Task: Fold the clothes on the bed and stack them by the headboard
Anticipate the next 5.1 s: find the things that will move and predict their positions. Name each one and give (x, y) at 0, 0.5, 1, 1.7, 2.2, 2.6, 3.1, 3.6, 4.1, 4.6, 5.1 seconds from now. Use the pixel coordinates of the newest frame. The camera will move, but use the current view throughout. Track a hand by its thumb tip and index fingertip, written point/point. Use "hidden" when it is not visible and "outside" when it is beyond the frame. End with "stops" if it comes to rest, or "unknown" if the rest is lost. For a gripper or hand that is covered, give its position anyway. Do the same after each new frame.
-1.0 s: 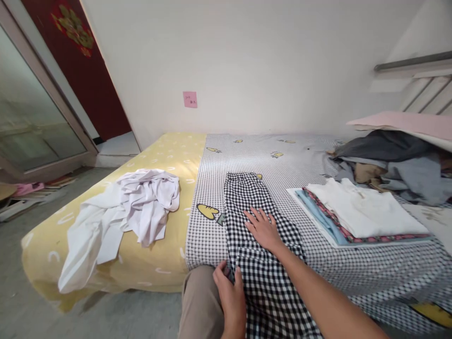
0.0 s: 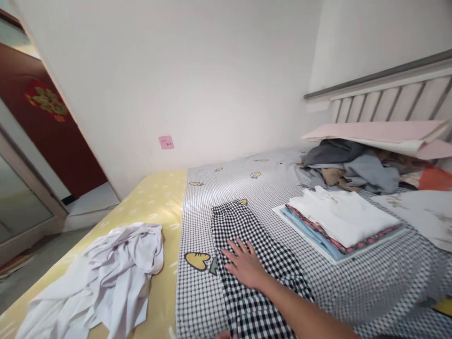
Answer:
black-and-white checkered pants: (260, 268) (250, 262) (245, 257) (245, 257) (252, 255) (252, 255) (255, 276) (271, 303) (267, 298) stops
right hand: (225, 263)/(222, 250) (239, 240)/(232, 237) (235, 219)/(237, 211) (238, 221)/(239, 214) (220, 236)/(217, 227) (219, 221)/(221, 213) (230, 234)/(230, 224) (263, 262)/(256, 258) (304, 322)/(289, 308) (302, 312)/(299, 311) (298, 304)/(291, 300)

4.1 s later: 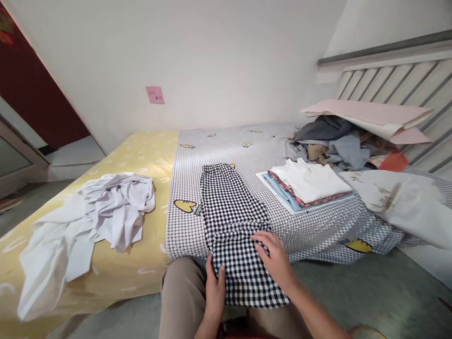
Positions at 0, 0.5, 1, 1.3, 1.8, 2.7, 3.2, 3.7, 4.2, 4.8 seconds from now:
left hand: (219, 265)/(212, 256) (222, 265)/(222, 262) (220, 266)/(219, 263) (219, 266)/(217, 264) (220, 266)/(218, 263) (224, 265)/(224, 262) (227, 265)/(227, 261) (230, 270)/(216, 262) (227, 283)/(206, 264) (223, 295)/(215, 286)
right hand: (258, 243)/(250, 237) (259, 240)/(257, 240) (257, 236)/(253, 233) (267, 242)/(262, 239) (265, 233)/(268, 226) (266, 223)/(269, 228) (261, 230)/(261, 218) (264, 239)/(266, 239) (253, 262)/(245, 261) (254, 258)/(249, 255)

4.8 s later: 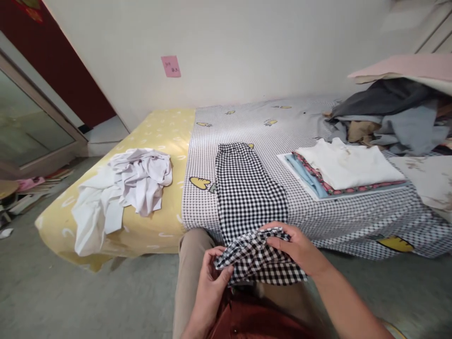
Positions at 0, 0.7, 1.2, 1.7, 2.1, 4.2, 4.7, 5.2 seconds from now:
left hand: (231, 264)/(224, 256) (228, 268)/(216, 242) (233, 269)/(232, 251) (235, 260)/(231, 257) (235, 254)/(222, 256) (229, 206)/(225, 202) (216, 237)/(223, 237) (229, 243)/(225, 235)
right hand: (266, 237)/(260, 234) (267, 247)/(260, 244) (267, 250)/(260, 246) (265, 236)/(259, 230) (273, 241)/(270, 222) (277, 242)/(275, 261) unknown

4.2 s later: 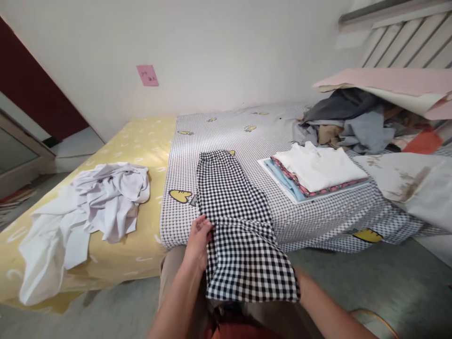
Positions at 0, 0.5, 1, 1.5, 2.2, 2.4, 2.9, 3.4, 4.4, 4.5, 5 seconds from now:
black-and-white checkered pants: (237, 228) (236, 222) (236, 221) (235, 217) (233, 214) (233, 214) (232, 217) (234, 224) (231, 209) (230, 210) (230, 221)
left hand: (210, 220)/(206, 216) (198, 257)/(207, 253) (212, 262)/(209, 251) (219, 265)/(215, 257) (219, 262)/(221, 263) (216, 260)/(220, 261) (211, 259)/(219, 260) (216, 265)/(218, 268) (195, 262)/(202, 269) (200, 265)/(200, 261) (203, 254)/(198, 234)

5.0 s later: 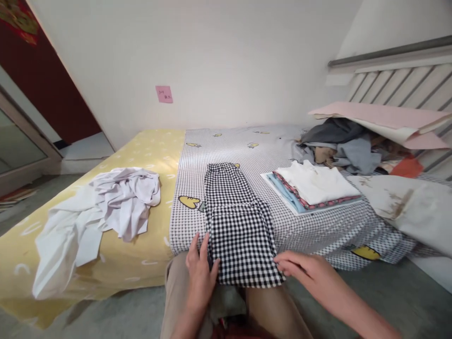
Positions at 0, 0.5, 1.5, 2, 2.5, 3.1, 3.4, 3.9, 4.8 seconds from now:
black-and-white checkered pants: (239, 226) (237, 224) (239, 221) (243, 228) (247, 254) (237, 201) stops
left hand: (211, 258)/(207, 238) (219, 277)/(212, 272) (210, 265)/(216, 276) (189, 262)/(194, 255) (220, 259)/(226, 244) (211, 213)/(209, 219) (210, 214)/(208, 217) (209, 217)/(208, 216) (238, 211)/(230, 199)
right hand: (281, 265)/(275, 270) (283, 259)/(279, 254) (258, 262)/(245, 262) (277, 268)/(271, 280) unknown

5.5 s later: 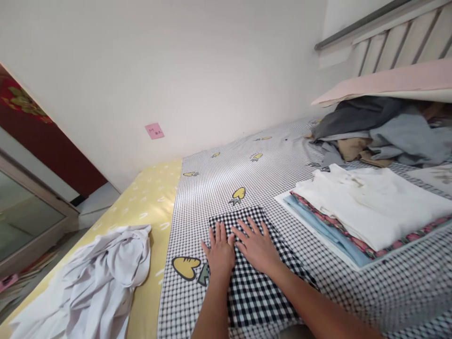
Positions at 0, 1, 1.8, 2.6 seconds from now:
left hand: (230, 234)/(222, 223) (222, 240)/(212, 229) (223, 238)/(212, 227) (213, 268)/(203, 252)
right hand: (236, 241)/(231, 228) (234, 238)/(231, 223) (252, 227)/(259, 214) (285, 282)/(275, 254)

